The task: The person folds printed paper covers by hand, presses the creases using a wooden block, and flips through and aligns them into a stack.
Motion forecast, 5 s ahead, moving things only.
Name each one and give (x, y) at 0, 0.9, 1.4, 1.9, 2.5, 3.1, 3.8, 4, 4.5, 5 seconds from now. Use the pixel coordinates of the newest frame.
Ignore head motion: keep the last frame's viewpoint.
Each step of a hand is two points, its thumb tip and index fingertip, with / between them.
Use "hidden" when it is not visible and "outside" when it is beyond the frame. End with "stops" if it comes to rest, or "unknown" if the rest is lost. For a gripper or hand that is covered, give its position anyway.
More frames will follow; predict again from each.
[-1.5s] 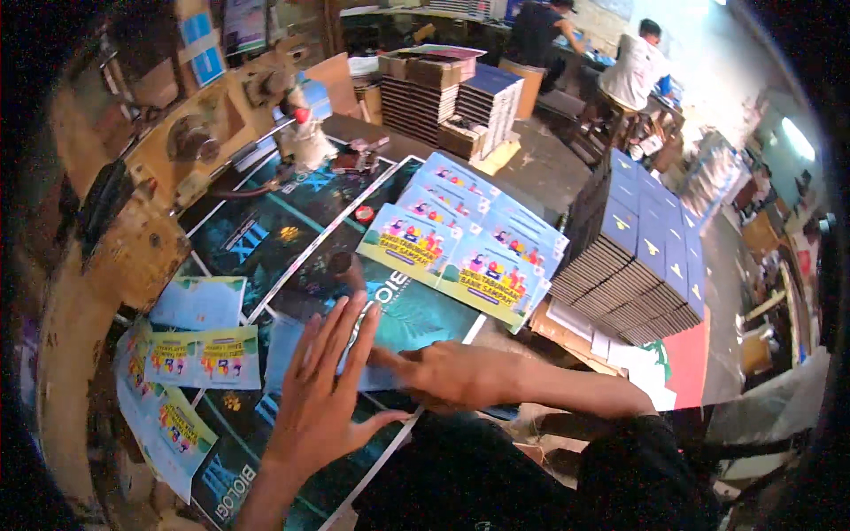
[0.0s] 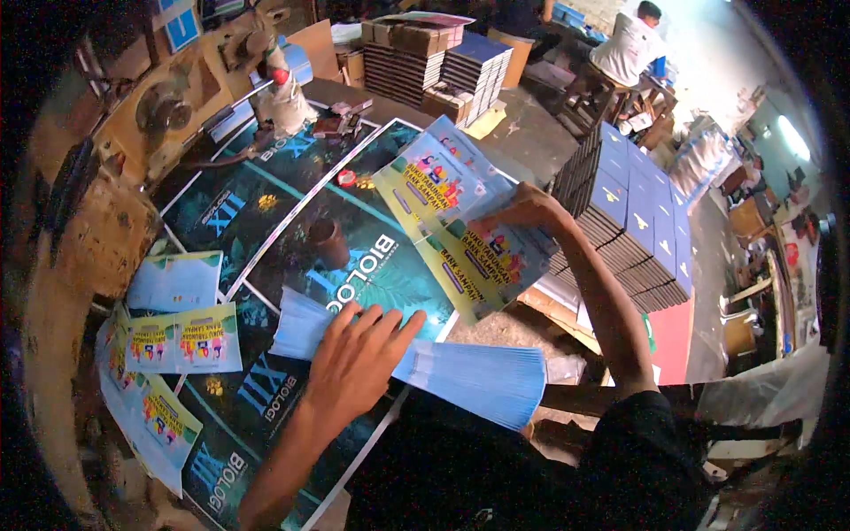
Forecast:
stack of folded light-blue paper covers: (412, 361) (266, 265) (283, 364) (270, 410) (316, 415) (308, 410) (299, 421) (310, 406) (317, 382) (325, 392)
stack of yellow and blue printed covers: (465, 219) (481, 116) (179, 367) (223, 370) (266, 397) (274, 411) (260, 420) (270, 404) (292, 374) (307, 376)
left hand: (377, 347)/(402, 320) (338, 359)/(308, 300) (332, 381)/(314, 335) (353, 389)/(336, 368) (336, 421)/(259, 341) (302, 428)/(270, 386) (284, 466)/(218, 430) (286, 467)/(218, 444) (289, 445)/(223, 440) (289, 456)/(238, 447)
right hand: (482, 224)/(494, 213) (517, 202)/(545, 141) (373, 373)/(329, 277) (345, 406)/(290, 317) (366, 395)/(289, 324) (365, 380)/(324, 330) (371, 384)/(320, 318) (426, 351)/(367, 276) (382, 360)/(371, 275) (383, 386)/(374, 278)

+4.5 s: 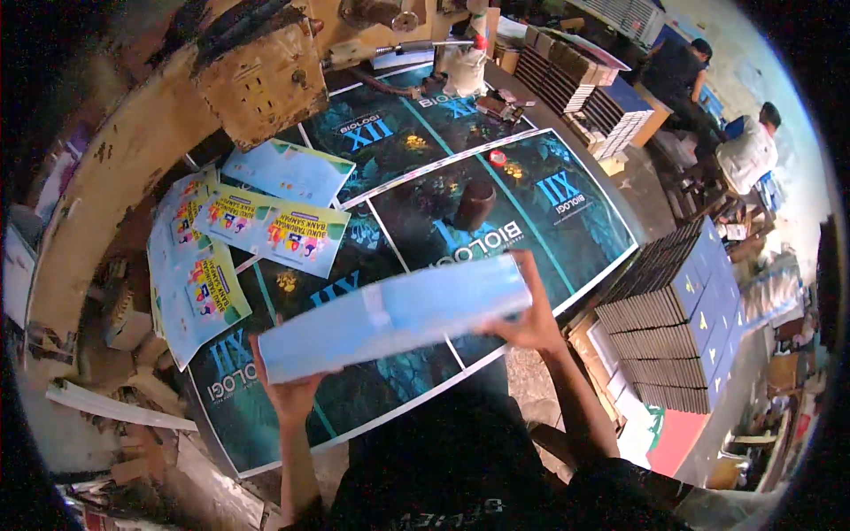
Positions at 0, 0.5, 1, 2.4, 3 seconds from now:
stack of yellow and blue printed covers: (393, 303) (392, 313) (381, 316) (388, 303) (392, 311)
left hand: (325, 368)/(260, 334) (316, 378)/(272, 347) (319, 366)/(294, 337) (309, 355)/(313, 331) (346, 376)/(313, 342)
right hand: (474, 330)/(500, 252) (467, 353)/(505, 255) (437, 378)/(407, 271) outside (459, 3)/outside

